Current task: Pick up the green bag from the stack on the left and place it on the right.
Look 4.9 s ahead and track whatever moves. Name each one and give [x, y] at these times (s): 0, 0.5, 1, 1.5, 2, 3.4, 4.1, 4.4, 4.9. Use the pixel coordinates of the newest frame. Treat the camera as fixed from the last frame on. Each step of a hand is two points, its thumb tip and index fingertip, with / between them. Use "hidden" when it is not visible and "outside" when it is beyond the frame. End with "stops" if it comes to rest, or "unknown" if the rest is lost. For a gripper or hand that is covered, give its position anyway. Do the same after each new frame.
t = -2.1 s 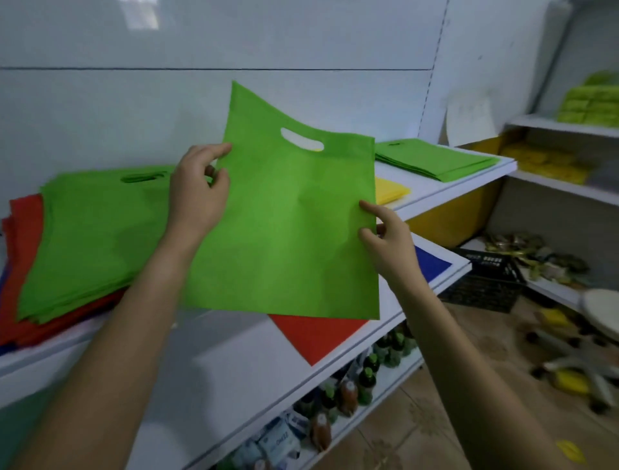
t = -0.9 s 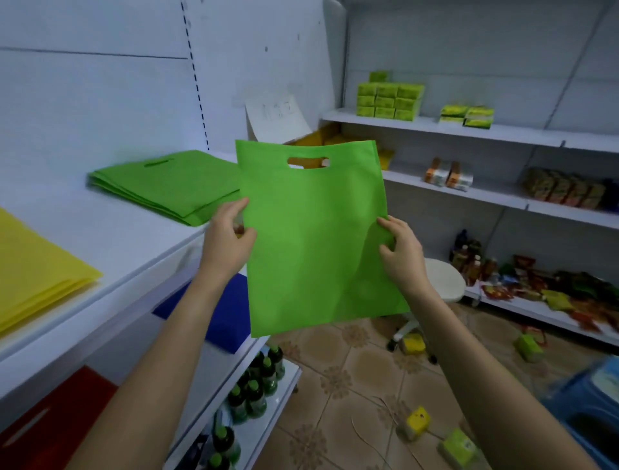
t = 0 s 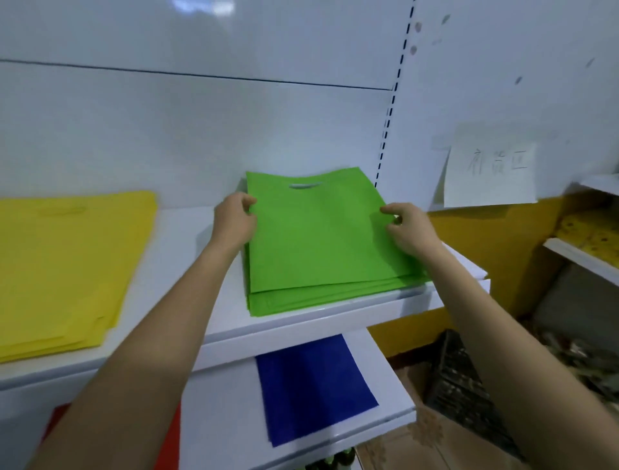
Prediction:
left hand: [249, 213]/[250, 199] [247, 225]/[244, 215] [91, 224]/[75, 195] unknown
right hand: [392, 225]/[382, 206] [376, 230]/[369, 215] [187, 314]/[185, 282] unknown

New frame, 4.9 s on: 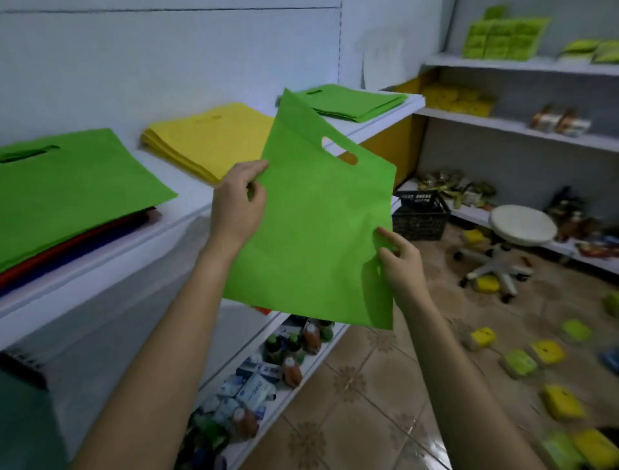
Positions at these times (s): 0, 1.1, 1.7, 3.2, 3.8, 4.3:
green non-woven bag: [314, 228] [463, 165] [377, 90] [326, 102] stops
left hand: [253, 183]/[261, 161] [414, 155]/[418, 139] [347, 94]/[336, 76] [325, 90]/[319, 85] [293, 132]/[278, 120] [121, 311]/[76, 308]
right hand: [382, 249]/[378, 225] [516, 183]/[513, 166] [429, 87]/[423, 71] [376, 79]/[369, 74] [341, 109]/[325, 90] [231, 195]/[201, 180]

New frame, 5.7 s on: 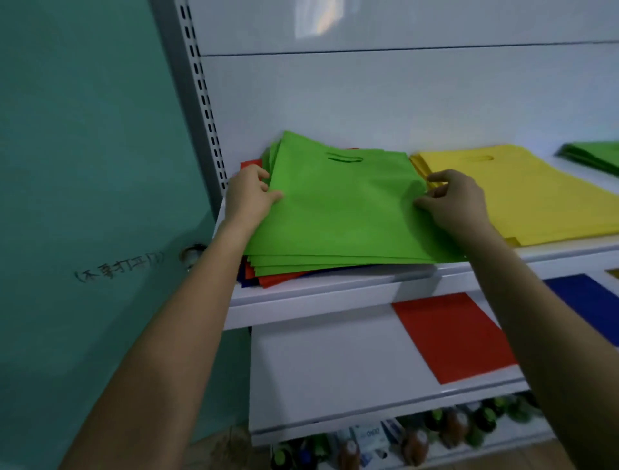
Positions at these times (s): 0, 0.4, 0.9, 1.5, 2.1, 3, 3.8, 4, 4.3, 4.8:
green non-woven bag: [346, 204] [355, 198] [442, 257] outside outside outside outside outside stops
left hand: [283, 192]/[265, 175] [279, 176]/[271, 172] [392, 222]/[414, 194] outside outside outside outside outside outside outside
right hand: [417, 197]/[426, 177] [445, 195]/[440, 190] [576, 334]/[569, 299] outside outside outside outside outside outside outside

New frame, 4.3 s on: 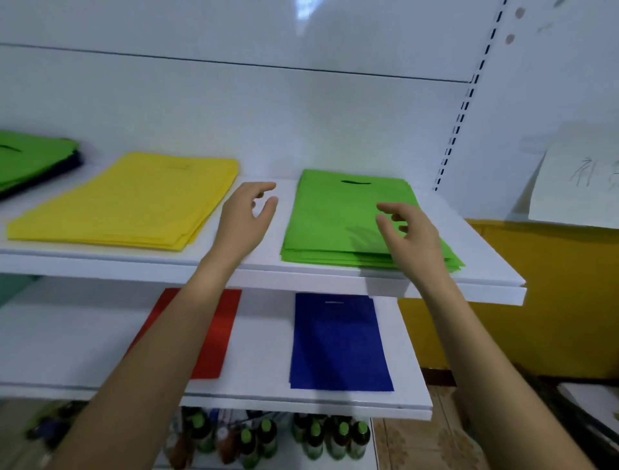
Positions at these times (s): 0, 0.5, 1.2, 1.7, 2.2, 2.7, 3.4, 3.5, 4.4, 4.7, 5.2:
green non-woven bag: [27, 157] [27, 157] [27, 157] [27, 157] [30, 187] [24, 189] outside outside outside outside [298, 416]
left hand: [272, 195]/[273, 182] outside outside outside outside outside outside outside outside [1, 469]/[38, 438] [188, 342]/[216, 315]
right hand: [376, 214]/[376, 205] [75, 371]/[88, 341] outside outside outside outside outside outside outside outside outside

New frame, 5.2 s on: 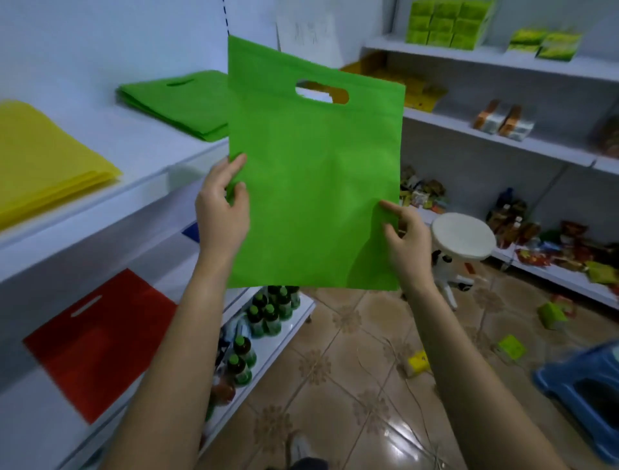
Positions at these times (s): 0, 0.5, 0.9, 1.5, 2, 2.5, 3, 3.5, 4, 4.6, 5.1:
green non-woven bag: [314, 179] [272, 85] [229, 83] [207, 111] [205, 98] stops
left hand: [236, 182]/[240, 153] [205, 91]/[193, 56] [180, 83]/[170, 67] [179, 117]/[159, 101] [168, 91]/[158, 82] [139, 205]/[113, 196] outside unknown
right hand: [386, 221]/[380, 201] [342, 78]/[336, 59] [296, 71]/[285, 59] [270, 95]/[258, 85] [273, 61]/[266, 57] [211, 180]/[187, 172] outside unknown

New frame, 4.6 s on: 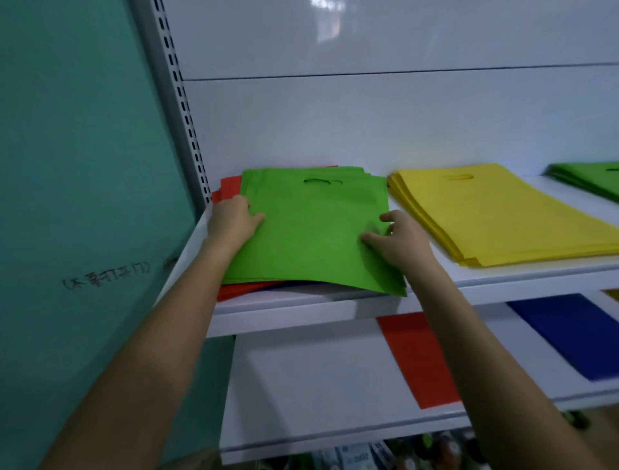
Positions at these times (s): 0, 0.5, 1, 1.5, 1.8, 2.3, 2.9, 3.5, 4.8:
green non-woven bag: [314, 228] [313, 228] [313, 228] [373, 218] [556, 282] outside outside outside outside
left hand: [263, 213]/[246, 210] [245, 211]/[255, 197] [240, 203]/[255, 185] [292, 182]/[301, 155] [451, 236]/[467, 210] outside outside outside outside
right hand: [361, 231]/[381, 215] [361, 233]/[383, 221] [375, 233]/[389, 213] [465, 253]/[457, 233] outside outside outside outside outside

